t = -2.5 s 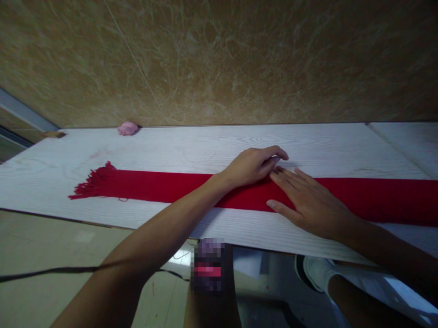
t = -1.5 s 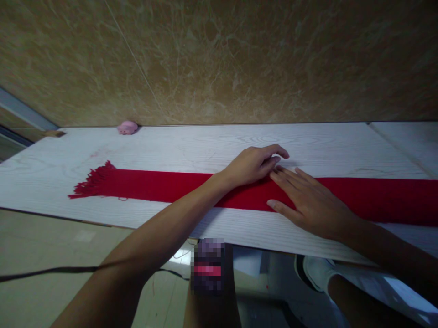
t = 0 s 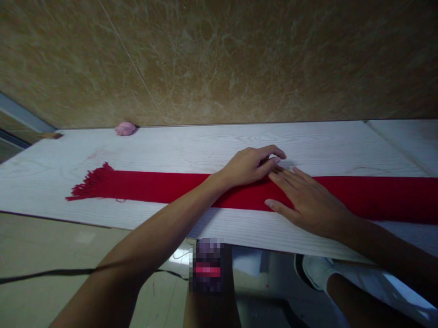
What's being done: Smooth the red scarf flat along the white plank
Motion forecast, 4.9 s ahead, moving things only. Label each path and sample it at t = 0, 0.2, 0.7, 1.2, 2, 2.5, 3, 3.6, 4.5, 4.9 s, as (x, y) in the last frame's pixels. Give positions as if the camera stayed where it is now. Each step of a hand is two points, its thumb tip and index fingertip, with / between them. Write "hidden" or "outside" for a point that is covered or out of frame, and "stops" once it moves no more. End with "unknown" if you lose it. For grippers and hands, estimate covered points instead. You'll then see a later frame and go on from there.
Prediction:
left hand: (278, 161)/(283, 161) (275, 160)/(284, 161) (277, 159)/(284, 158) (265, 160)/(270, 158) (229, 198)/(232, 173) (231, 204)/(232, 174) (231, 203)/(233, 174) (223, 191)/(228, 172) (174, 181)/(183, 167) (140, 180)/(148, 167)
right hand: (266, 203)/(263, 174) (266, 203)/(263, 174) (266, 202)/(263, 174) (265, 203)/(260, 176) (237, 204)/(231, 174) (239, 205)/(232, 173) (236, 204)/(232, 171) (225, 205)/(224, 172) (224, 203)/(218, 175) (224, 204)/(218, 178)

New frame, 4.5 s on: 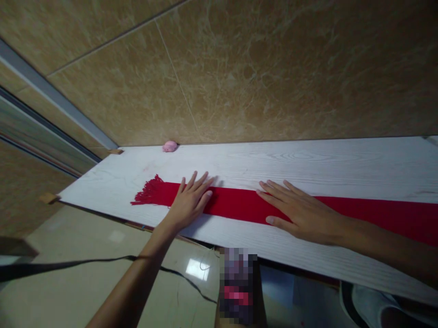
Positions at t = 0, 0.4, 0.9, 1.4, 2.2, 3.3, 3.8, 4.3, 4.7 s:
left hand: (216, 194)/(222, 181) (185, 191)/(189, 179) (180, 186)/(185, 174) (340, 194)/(330, 174) (425, 243)/(401, 203) outside/(390, 194) outside/(436, 215) outside/(428, 199) outside/(420, 206)
right hand: (265, 219)/(255, 191) (265, 220)/(254, 193) outside/(276, 276) (422, 208)/(384, 179) outside/(414, 185) outside/(421, 192) outside outside outside

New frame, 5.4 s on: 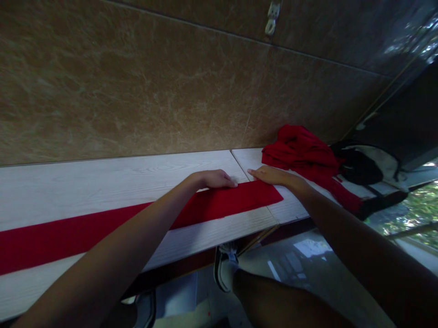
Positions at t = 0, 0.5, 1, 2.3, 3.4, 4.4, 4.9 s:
red fringed scarf: (122, 224) (138, 220) (134, 222) stops
left hand: (237, 187)/(229, 193) (243, 190)/(238, 197) (236, 189)/(226, 196) (234, 210)/(230, 193) (269, 208)/(264, 186) (262, 210)/(258, 190) (236, 198)/(236, 183)
right hand: (242, 170)/(260, 182) (249, 169)/(265, 181) (250, 175)/(268, 181) (255, 180)/(252, 180) (249, 178)/(269, 186) (261, 177)/(259, 179) (256, 182)/(251, 173)

